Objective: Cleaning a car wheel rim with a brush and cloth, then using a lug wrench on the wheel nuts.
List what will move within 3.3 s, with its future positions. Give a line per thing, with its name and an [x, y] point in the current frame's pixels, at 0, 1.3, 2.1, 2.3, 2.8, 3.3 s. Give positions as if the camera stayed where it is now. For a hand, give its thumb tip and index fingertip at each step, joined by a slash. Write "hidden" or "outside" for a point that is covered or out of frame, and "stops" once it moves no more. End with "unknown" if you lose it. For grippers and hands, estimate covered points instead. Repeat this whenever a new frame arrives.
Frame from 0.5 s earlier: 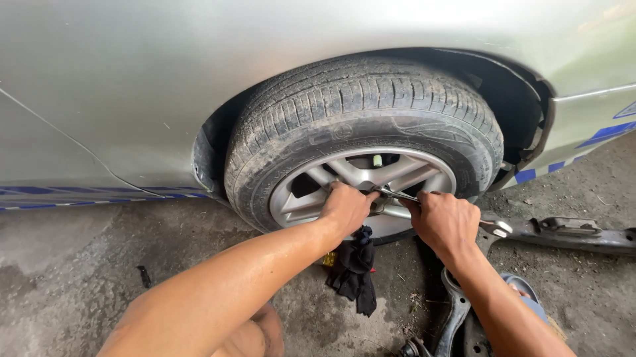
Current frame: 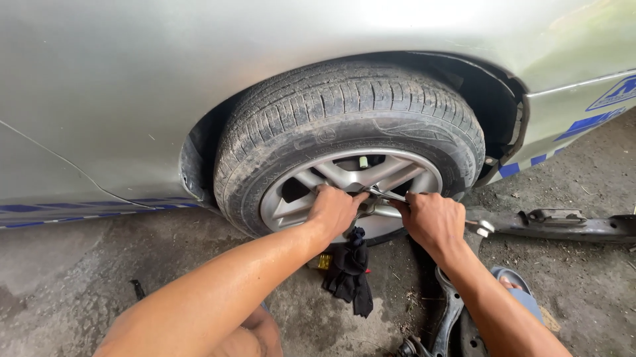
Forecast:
silver metal wrench: [430, 209] [429, 211] [413, 213] [413, 210] [411, 212] [410, 214]
left hand: [346, 210]/[356, 197] [347, 207]/[363, 193] [329, 220]/[349, 209] [332, 220]/[354, 211] stops
right hand: [400, 207]/[412, 211] [397, 205]/[410, 209] [391, 214]/[399, 213] [391, 213]/[399, 212] [392, 218]/[400, 219] [400, 210]/[404, 226]

